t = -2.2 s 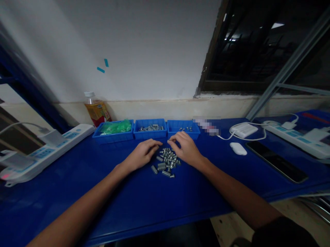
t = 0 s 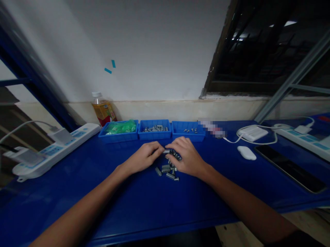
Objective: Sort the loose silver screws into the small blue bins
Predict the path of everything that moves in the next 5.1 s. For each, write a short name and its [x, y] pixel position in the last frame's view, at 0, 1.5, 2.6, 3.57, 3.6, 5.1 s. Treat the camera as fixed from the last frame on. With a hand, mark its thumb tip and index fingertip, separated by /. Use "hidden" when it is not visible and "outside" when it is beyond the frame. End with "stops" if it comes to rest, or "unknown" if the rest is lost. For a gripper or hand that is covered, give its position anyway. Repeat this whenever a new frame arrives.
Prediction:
left hand: [165, 149]/[163, 156] [163, 149]/[166, 146] [166, 147]/[169, 144] [166, 158]/[165, 157] [165, 158]/[165, 156] [163, 143]/[164, 138]

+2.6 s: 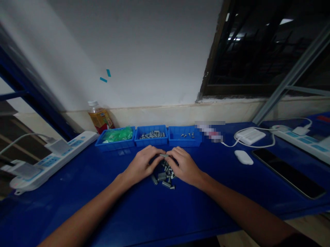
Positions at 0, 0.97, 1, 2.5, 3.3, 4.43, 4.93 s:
left hand: [161, 155]/[164, 151] [162, 166]/[162, 164] [162, 165]/[161, 164] [158, 151]/[160, 145] [174, 177]/[174, 154] unknown
right hand: [165, 158]/[165, 157] [165, 159]/[164, 159] [164, 160]/[164, 160] [163, 157]/[163, 151] [181, 135]/[178, 132] unknown

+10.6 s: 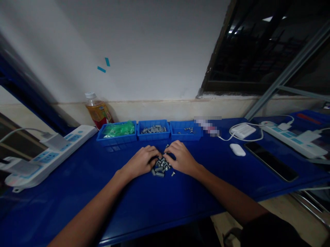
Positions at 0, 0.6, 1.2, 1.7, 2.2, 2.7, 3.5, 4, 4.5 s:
left hand: [156, 159]/[162, 159] [160, 151]/[163, 149] [160, 150]/[158, 155] [164, 149]/[170, 144] [159, 139]/[160, 135] [172, 142]/[174, 140] [167, 146]/[168, 141] [166, 147]/[164, 141] [162, 158]/[162, 155]
right hand: [165, 156]/[165, 155] [169, 145]/[170, 144] [160, 158]/[161, 152] [182, 131]/[182, 125] [173, 151]/[170, 150] [181, 134]/[178, 133] [173, 138]/[171, 136] [166, 153]/[162, 148] [183, 130]/[185, 127]

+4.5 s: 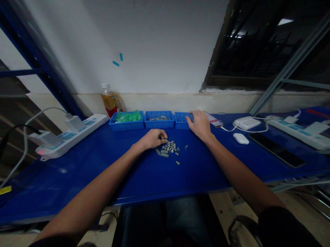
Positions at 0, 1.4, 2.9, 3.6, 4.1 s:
left hand: [166, 142]/[166, 140] [168, 140]/[171, 139] [165, 140]/[166, 139] [174, 140]/[174, 139] [168, 142]/[172, 144]
right hand: [186, 117]/[188, 115] [189, 115]/[188, 115] [183, 118]/[184, 117] [184, 115]/[186, 111] [184, 141]/[181, 143]

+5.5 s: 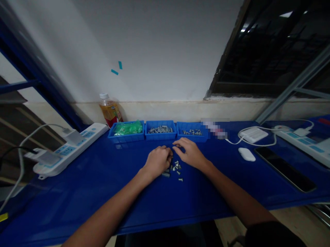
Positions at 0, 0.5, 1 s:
left hand: [171, 157]/[171, 157] [170, 149]/[170, 145] [160, 158]/[164, 156]
right hand: [175, 149]/[173, 147] [177, 142]/[174, 142] [182, 139]/[180, 134]

